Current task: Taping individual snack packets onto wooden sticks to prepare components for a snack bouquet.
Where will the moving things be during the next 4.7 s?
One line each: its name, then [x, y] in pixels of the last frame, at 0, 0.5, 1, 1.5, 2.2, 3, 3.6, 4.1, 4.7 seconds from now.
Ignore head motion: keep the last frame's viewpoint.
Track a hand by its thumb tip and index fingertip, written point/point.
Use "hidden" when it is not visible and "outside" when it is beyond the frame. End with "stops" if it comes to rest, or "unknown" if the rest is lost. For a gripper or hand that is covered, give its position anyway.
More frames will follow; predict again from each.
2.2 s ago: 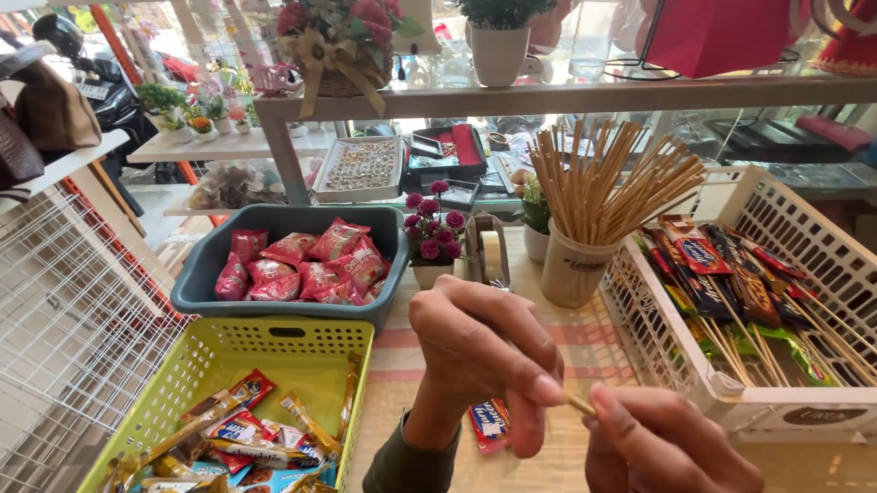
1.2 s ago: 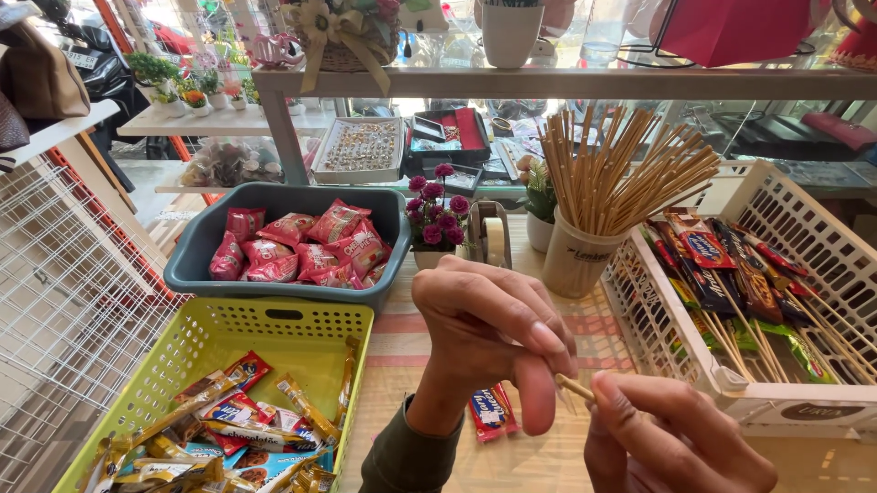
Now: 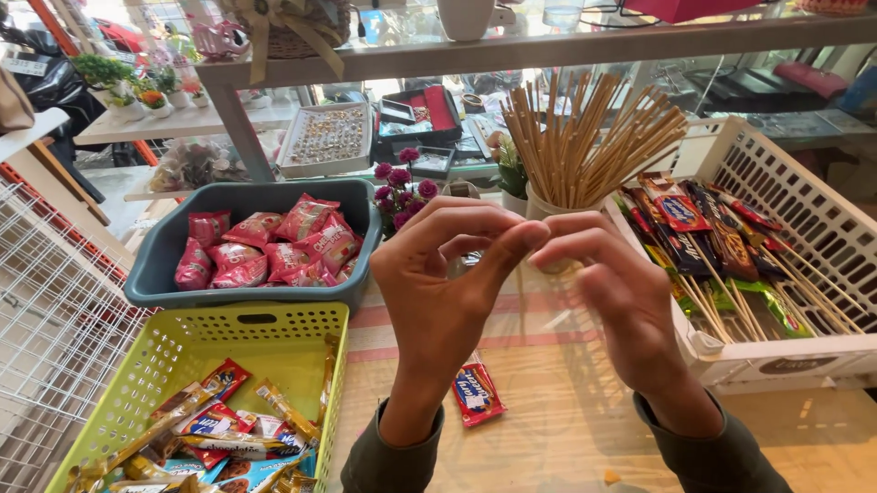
red Hany snack packet: [473, 385] [473, 385] [473, 385] [473, 385] [473, 385] [476, 404] [459, 279] [483, 278] [493, 278]
wooden skewer: [525, 309] [524, 275] [508, 261] [498, 268] [472, 246] [588, 274] [516, 306] [511, 312] [519, 314]
left hand: [533, 231]/[519, 214] [507, 218]/[491, 202] [492, 211]/[481, 202] [465, 207]/[456, 201] [366, 184]/[357, 182] [493, 370]/[452, 343] [452, 278]/[442, 246] [448, 273]/[472, 234] [478, 268]/[491, 243]
right hand: [585, 259]/[549, 254] [533, 280]/[535, 258] [519, 286]/[510, 268] [511, 277]/[508, 261] [513, 291]/[504, 283] [632, 323]/[614, 331] [568, 377]/[569, 370] [558, 381]/[562, 372] [558, 381]/[562, 371]

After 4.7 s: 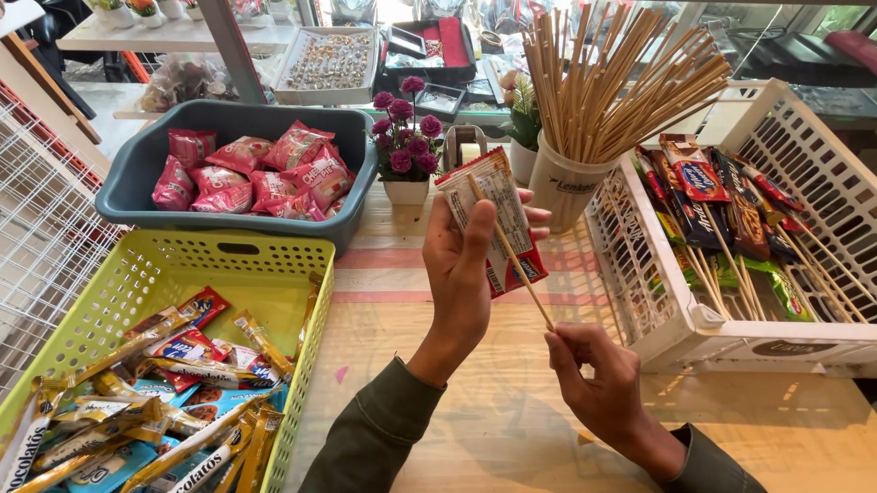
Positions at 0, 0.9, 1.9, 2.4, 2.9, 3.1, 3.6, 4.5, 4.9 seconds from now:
red Hany snack packet: [493, 223] [558, 194] [565, 192] [552, 187] [551, 187] [549, 195] [520, 203] [537, 163] outside
wooden skewer: [517, 266] [553, 255] [565, 255] [559, 256] [559, 263] [548, 257] [533, 279] [560, 221] outside
left hand: [477, 207]/[495, 182] [529, 177]/[552, 154] [550, 192]/[564, 150] [550, 177]/[555, 149] [555, 174]/[563, 150] [552, 176]/[568, 152] [531, 149]/[555, 142] [454, 112]/[486, 99] [413, 102]/[472, 58]
right hand: [548, 339]/[554, 329] [563, 326]/[551, 326] [569, 329]/[541, 330] [567, 331]/[539, 333] [571, 267]/[556, 230] [549, 257]/[544, 240] [538, 277]/[522, 257] [570, 251]/[576, 202] [876, 92]/outside

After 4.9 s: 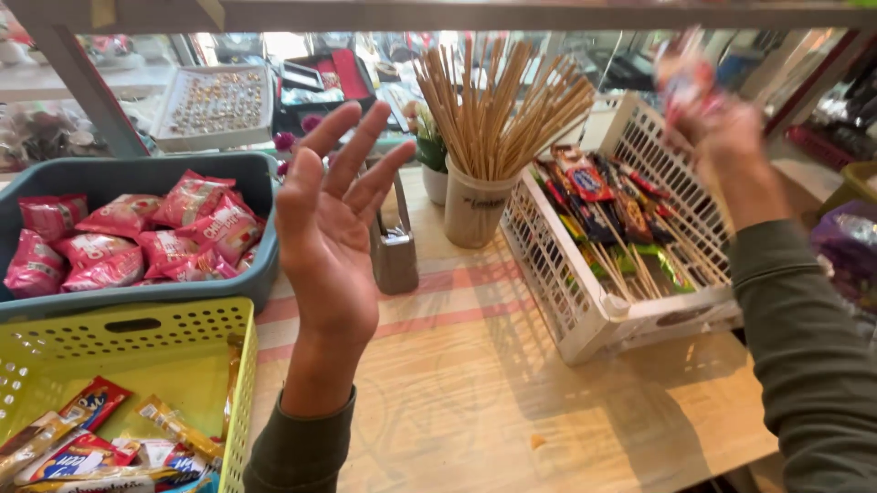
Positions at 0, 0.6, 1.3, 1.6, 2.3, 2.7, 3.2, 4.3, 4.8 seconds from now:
red Hany snack packet: [685, 85] [620, 170] [603, 177] [594, 180] stops
wooden skewer: [717, 192] [665, 239] hidden hidden hidden hidden hidden hidden hidden
red Hany snack packet: [79, 414] [79, 414] [79, 414] [79, 414] [30, 419] [45, 315] [362, 248] [373, 386] [373, 386]
wooden skewer: hidden hidden hidden hidden hidden hidden hidden [444, 135] [606, 172]
left hand: [293, 159]/[349, 111] [251, 158]/[306, 106] [344, 192]/[367, 189] [318, 263]/[333, 265] [308, 273]/[325, 275] [304, 274]/[318, 272] [319, 262]/[340, 226] [366, 305]/[345, 297] [325, 283]/[322, 287]
right hand: [682, 109]/[685, 101] [626, 191]/[637, 176] [451, 170]/[462, 160] [134, 344]/[130, 341] [91, 409]/[58, 379] [145, 313]/[110, 307] [394, 287]/[395, 276] [422, 110]/[435, 105] [504, 109]/[499, 92]

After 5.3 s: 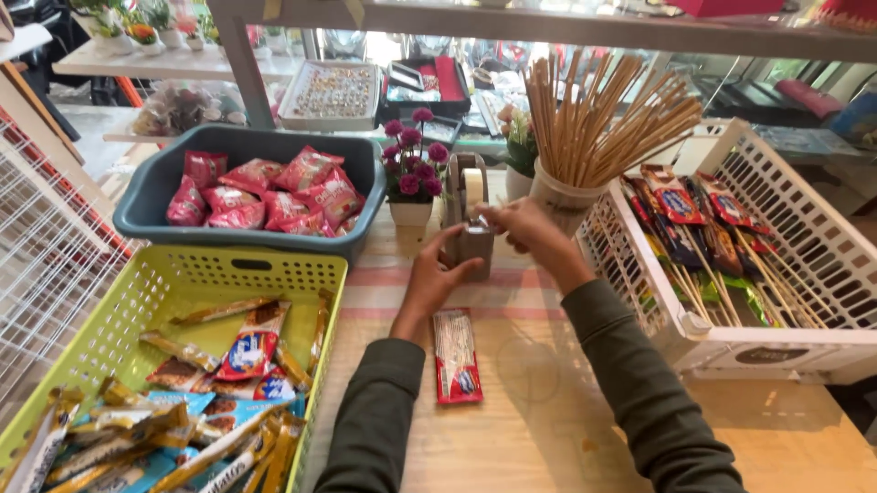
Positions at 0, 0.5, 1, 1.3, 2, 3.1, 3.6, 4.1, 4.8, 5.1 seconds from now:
wooden skewer: [611, 260] [533, 302] [551, 354] [553, 368] [536, 374] [541, 378] [547, 366] [554, 347] [624, 248] [625, 208]
strip of clear tape: hidden [479, 206] [485, 247] [487, 266] [480, 268] [479, 286] [482, 285] [503, 243] [604, 212] [615, 206]
left hand: [479, 262]/[462, 223] [481, 256]/[468, 232] [481, 254]/[467, 231] [479, 254]/[467, 231] [490, 236]/[484, 229] [479, 258]/[462, 216] [478, 257]/[473, 272] [510, 190]/[513, 202] [593, 193]/[593, 185] [619, 218]/[611, 201]
right hand: [479, 209]/[489, 230] [495, 200]/[488, 211] [504, 258]/[491, 264] [506, 280]/[491, 285] [484, 300]/[478, 306] [488, 301]/[483, 307] [497, 295]/[491, 304] [514, 271]/[498, 274] [644, 193]/[609, 200] [622, 221]/[618, 184]

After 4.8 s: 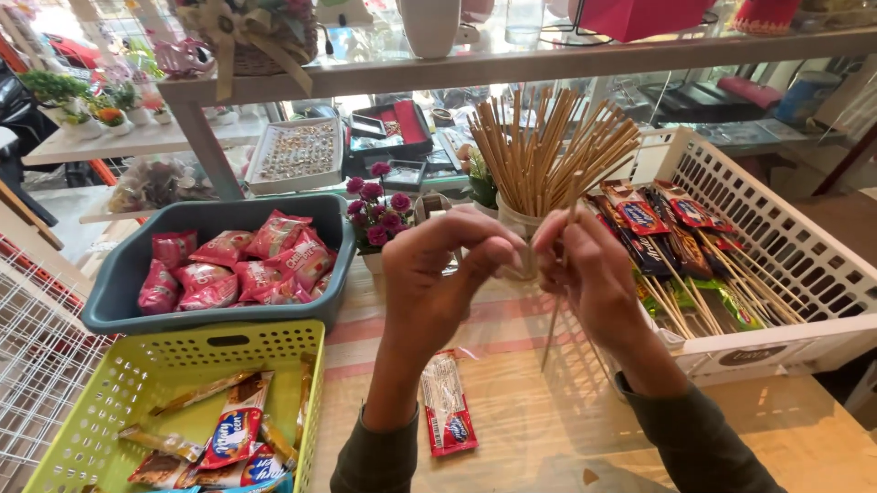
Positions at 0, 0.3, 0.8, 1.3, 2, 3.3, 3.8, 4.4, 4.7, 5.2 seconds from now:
wooden skewer: [562, 281] [547, 247] [541, 259] [541, 256] [630, 276] [545, 269] [548, 271] [546, 242] [518, 256] [483, 234]
strip of clear tape: [529, 253] [533, 250] [534, 257] [531, 252] [554, 263] [540, 265] [526, 259] [509, 251] [501, 247] [437, 219]
left hand: [505, 243]/[504, 235] [532, 265]/[520, 250] [529, 268]/[518, 247] [524, 256]/[516, 229] [546, 276]/[553, 253] [538, 276]/[521, 260] [536, 275]/[522, 258] [533, 256]/[526, 236] [482, 227]/[476, 209] [400, 194]/[396, 183]
right hand: [569, 226]/[541, 235] [546, 261]/[538, 224] [541, 273]/[541, 235] [543, 274]/[549, 233] [567, 263]/[574, 249] [545, 276]/[533, 216] [547, 279]/[531, 223] [558, 274]/[521, 249] [506, 281]/[536, 243] [488, 281]/[489, 264]

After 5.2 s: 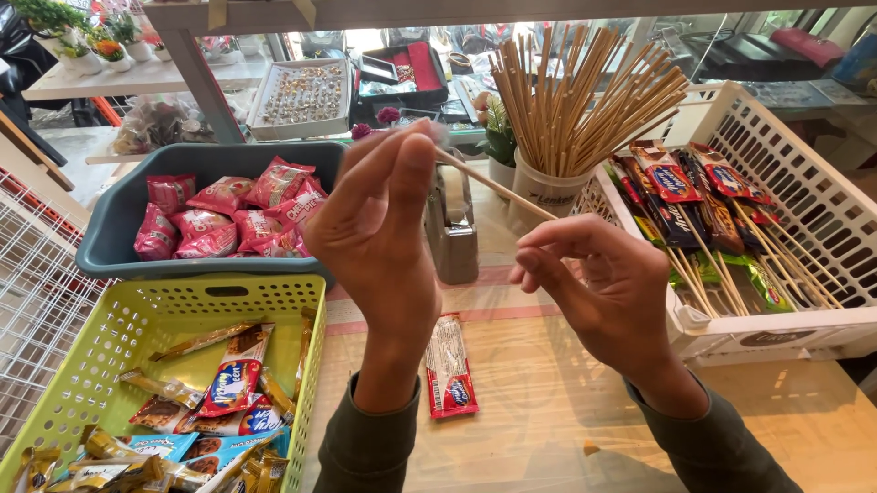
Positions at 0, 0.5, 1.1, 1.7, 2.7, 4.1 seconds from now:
wooden skewer: [528, 205] [534, 200] [535, 184] [552, 175] [552, 195] [542, 227]
strip of clear tape: [473, 185] [466, 174] [488, 170] [515, 174] [504, 177] [473, 210]
left hand: [433, 152]/[429, 138] [416, 148]/[417, 132] [405, 148]/[410, 129] [426, 157]/[429, 128] [422, 153]/[436, 131] [350, 145]/[366, 126]
right hand: [526, 260]/[527, 240] [525, 253]/[527, 230] [548, 212]/[562, 180] [569, 201]/[586, 163] [574, 212]/[584, 202] [573, 242]/[569, 230]

